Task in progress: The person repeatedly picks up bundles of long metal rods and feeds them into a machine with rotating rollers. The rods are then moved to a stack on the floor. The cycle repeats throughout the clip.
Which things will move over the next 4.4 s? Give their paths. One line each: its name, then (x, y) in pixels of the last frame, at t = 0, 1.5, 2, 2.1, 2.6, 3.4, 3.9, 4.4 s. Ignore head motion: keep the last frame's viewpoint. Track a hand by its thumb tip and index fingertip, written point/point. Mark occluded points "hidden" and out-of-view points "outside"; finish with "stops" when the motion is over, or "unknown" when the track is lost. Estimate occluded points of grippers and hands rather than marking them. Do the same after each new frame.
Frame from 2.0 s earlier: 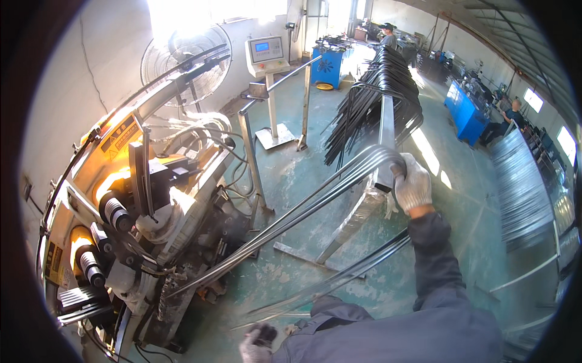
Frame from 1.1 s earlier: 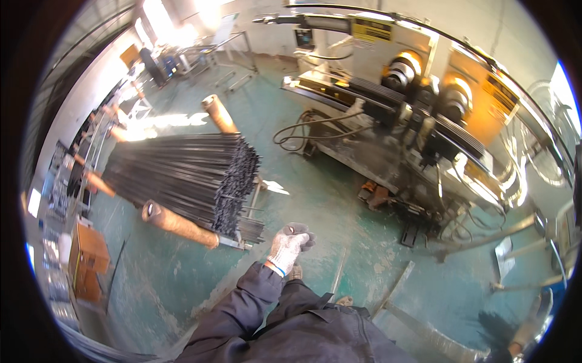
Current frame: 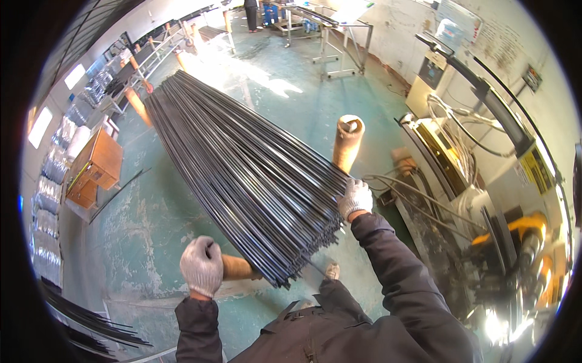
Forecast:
bundle of long metal rods: (259, 125) (292, 210) (386, 249) (417, 246) (499, 267) (507, 271) (503, 278) (499, 278)
left hand: (212, 246)/(210, 243) (294, 219)/(303, 225) (405, 223)/(405, 228) (434, 191)/(435, 194) (523, 203)/(518, 202) (477, 164)/(475, 169) (477, 165)/(475, 170) (473, 159)/(475, 164)
right hand: (338, 197)/(350, 182) outside/(398, 362) outside outside (482, 335)/(483, 331) (513, 294)/(513, 288) (510, 287)/(501, 286) (490, 288)/(491, 289)

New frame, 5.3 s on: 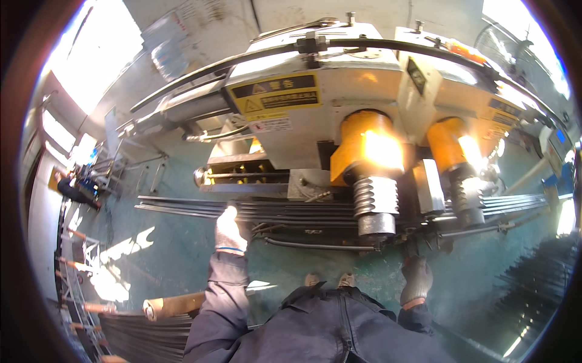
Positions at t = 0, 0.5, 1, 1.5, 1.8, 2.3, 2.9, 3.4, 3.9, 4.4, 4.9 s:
bundle of long metal rods: (405, 211) (414, 214) (409, 214) (396, 219) (388, 214) (417, 213) (417, 213) (417, 213) (417, 213) (434, 219) (466, 254)
left hand: (230, 204)/(238, 196) (189, 201)/(200, 197) (139, 204)/(145, 199) (141, 203)/(144, 199) (140, 198)/(147, 194) (134, 212)/(141, 207) (227, 237)/(236, 232) (247, 235)/(243, 230) (206, 216)/(204, 214) (162, 177)/(158, 175) (167, 42)/(174, 33)
right hand: (419, 257)/(414, 258) (401, 265)/(398, 270) (381, 284)/(377, 290) (391, 279)/(385, 286) (378, 298)/(375, 302) (365, 286)/(364, 293) (392, 266)/(393, 268) (396, 296)/(398, 297) (503, 227)/(509, 224) (516, 180)/(534, 176) unknown

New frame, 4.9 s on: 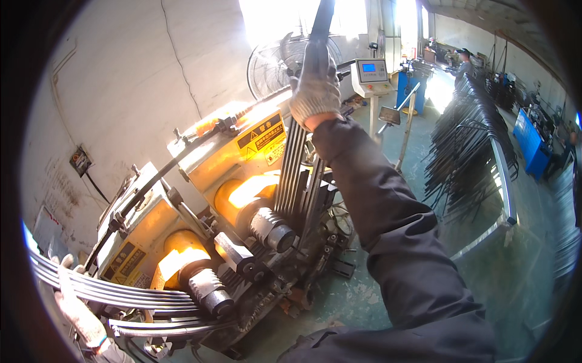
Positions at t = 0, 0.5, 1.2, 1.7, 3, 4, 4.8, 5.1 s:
bundle of long metal rods: (255, 277) (251, 286) (251, 287) (249, 288) (254, 280) (327, 297) (505, 203) hidden
left hand: (59, 266)/(57, 256) (91, 209)/(91, 196) (98, 208)/(100, 204) (98, 210)/(103, 205) (106, 252)/(102, 229) (117, 361)/(104, 333) (371, 344)/(369, 340) (403, 333)/(395, 328)
right hand: (294, 76)/(317, 44) (186, 86)/(194, 89) (196, 85)/(206, 82) (190, 74)/(214, 70) (276, 255)/(277, 254) (319, 283)/(313, 281) (509, 196)/(510, 190) (485, 196)/(484, 190)

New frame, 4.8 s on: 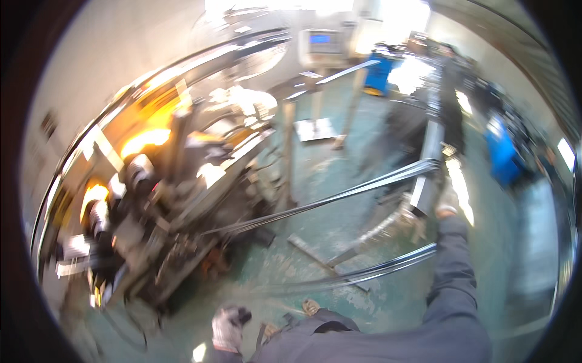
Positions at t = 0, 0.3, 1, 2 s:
left hand: (232, 309)/(235, 305) (258, 307)/(254, 299) unknown
right hand: (442, 187)/(446, 181) (409, 181)/(409, 174) (222, 334)/(218, 325) outside

